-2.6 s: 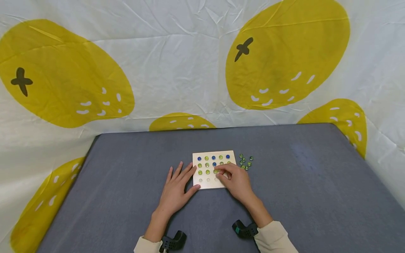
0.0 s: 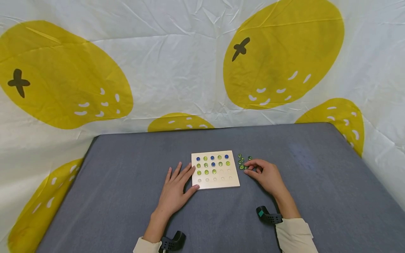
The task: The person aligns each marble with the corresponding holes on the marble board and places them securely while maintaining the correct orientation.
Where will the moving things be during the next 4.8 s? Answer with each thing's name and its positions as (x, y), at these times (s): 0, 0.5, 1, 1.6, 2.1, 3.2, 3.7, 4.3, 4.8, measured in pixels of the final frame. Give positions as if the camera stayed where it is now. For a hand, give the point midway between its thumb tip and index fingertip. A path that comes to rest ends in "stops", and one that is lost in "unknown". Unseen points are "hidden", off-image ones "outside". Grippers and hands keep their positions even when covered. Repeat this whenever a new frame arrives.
green glass marble: (246, 167) (246, 167) (246, 168) (247, 165) (244, 164) (236, 166) (226, 170) (222, 172) (222, 173)
right hand: (249, 170) (250, 170) (250, 170) (251, 167) (248, 165) (239, 168) (229, 173) (225, 175) (225, 174)

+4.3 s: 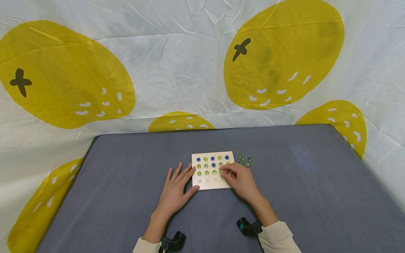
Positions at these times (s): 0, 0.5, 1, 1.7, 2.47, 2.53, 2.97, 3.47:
right hand: (224, 174) (224, 173) (225, 173) (226, 173) (233, 168) (235, 168) (245, 163) (250, 164)

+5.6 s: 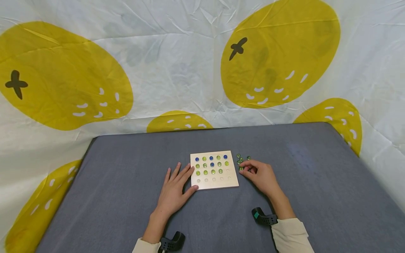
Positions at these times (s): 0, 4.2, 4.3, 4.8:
green glass marble: (241, 169) (228, 170) stops
right hand: (244, 171) (232, 172) stops

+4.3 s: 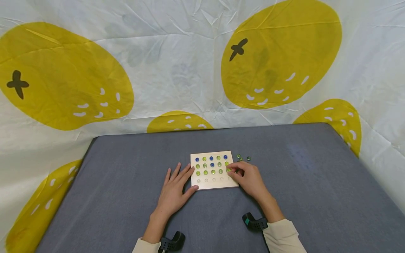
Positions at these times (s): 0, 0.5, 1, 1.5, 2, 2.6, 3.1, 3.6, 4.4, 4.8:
right hand: (232, 172) (232, 171) (239, 167) (243, 163) (251, 160) (252, 163) (250, 164) stops

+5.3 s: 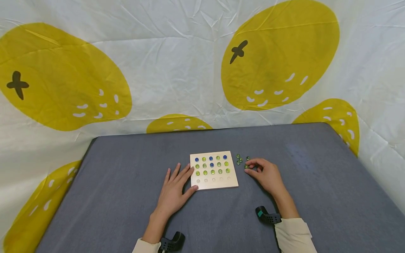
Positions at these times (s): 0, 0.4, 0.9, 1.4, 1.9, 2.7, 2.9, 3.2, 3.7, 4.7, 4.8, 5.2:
green glass marble: (247, 167) (247, 167) (245, 166) (240, 166) (231, 168) (220, 172) (217, 173) (213, 175) (207, 176) (199, 181) stops
right hand: (250, 169) (250, 169) (249, 168) (244, 168) (235, 170) (222, 174) (220, 175) (215, 177) (209, 178) (201, 182) stops

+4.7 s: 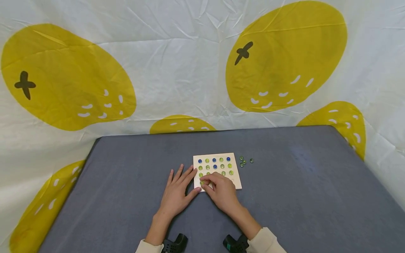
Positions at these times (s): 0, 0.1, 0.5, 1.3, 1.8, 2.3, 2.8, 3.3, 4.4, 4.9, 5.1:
right hand: (204, 184) (204, 183) (204, 184) (205, 184) (209, 179) (227, 168) (247, 161) (258, 161) (256, 163) stops

